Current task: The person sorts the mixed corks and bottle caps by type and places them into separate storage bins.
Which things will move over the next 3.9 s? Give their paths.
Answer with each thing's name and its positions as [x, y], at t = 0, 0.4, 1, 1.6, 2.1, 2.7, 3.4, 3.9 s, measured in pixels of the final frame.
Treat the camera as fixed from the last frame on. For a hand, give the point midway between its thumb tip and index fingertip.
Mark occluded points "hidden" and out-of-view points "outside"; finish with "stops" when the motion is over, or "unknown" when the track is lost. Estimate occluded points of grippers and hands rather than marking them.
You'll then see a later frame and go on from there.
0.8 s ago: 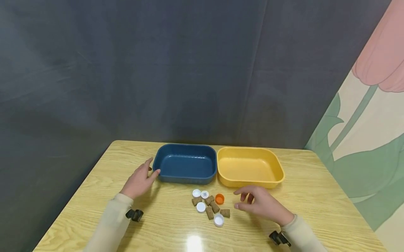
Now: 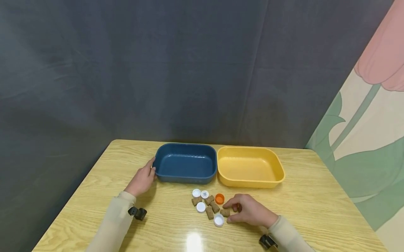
brown cork: [225, 213] [225, 213] [231, 205] [244, 179] [245, 159] [240, 153] [240, 157] [241, 162]
right hand: [229, 215] [229, 216] [236, 209] [248, 184] [250, 163] [244, 156] [244, 158] [245, 160]

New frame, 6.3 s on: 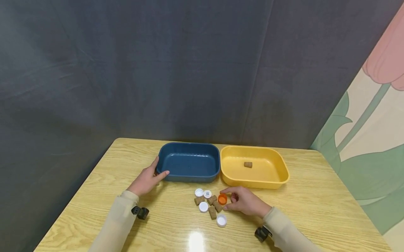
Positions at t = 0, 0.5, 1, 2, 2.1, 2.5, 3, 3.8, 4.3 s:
orange bottle cap: [222, 199] [222, 199] [222, 199] [221, 195] [221, 193] [219, 188] [213, 175] [207, 159] [203, 155]
right hand: [226, 201] [226, 202] [225, 202] [226, 197] [226, 196] [223, 190] [216, 178] [211, 160] [207, 157]

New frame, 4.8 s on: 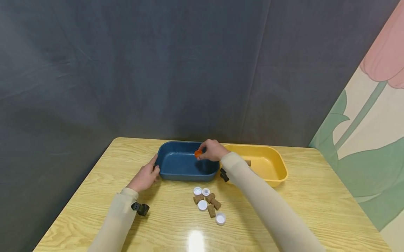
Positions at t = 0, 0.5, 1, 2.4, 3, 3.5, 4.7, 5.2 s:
orange bottle cap: [198, 154] [196, 157] [195, 158] [198, 164] stops
right hand: [203, 156] [200, 159] [200, 159] [205, 188] [218, 203] [220, 204] stops

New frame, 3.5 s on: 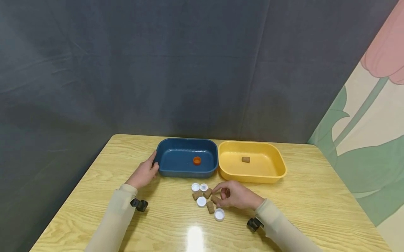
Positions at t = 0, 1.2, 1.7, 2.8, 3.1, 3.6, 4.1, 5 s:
brown cork: [216, 200] [216, 199] [217, 198] [230, 178] [241, 162] [248, 148] [249, 148] [250, 152]
right hand: [219, 201] [219, 203] [220, 202] [236, 181] [245, 166] [252, 152] stops

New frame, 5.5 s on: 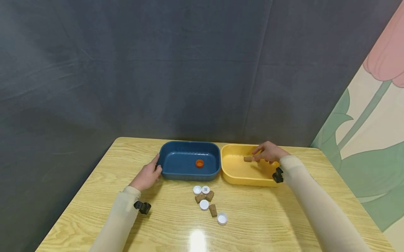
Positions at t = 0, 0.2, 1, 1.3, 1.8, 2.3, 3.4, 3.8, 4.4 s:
white bottle cap: [222, 218] [222, 218] [222, 218] [222, 218] [222, 218] [222, 218] [222, 214] [221, 213] [221, 209]
right hand: [257, 157] [257, 157] [242, 163] [231, 180] [225, 208] [225, 215] [226, 217] [225, 217] [225, 213]

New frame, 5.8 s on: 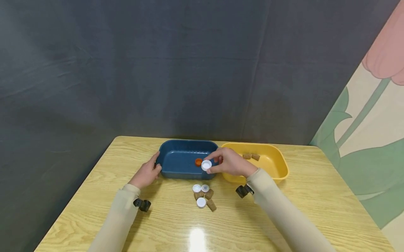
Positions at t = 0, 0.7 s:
white bottle cap: [206, 165] [197, 150]
right hand: [209, 168] [201, 152]

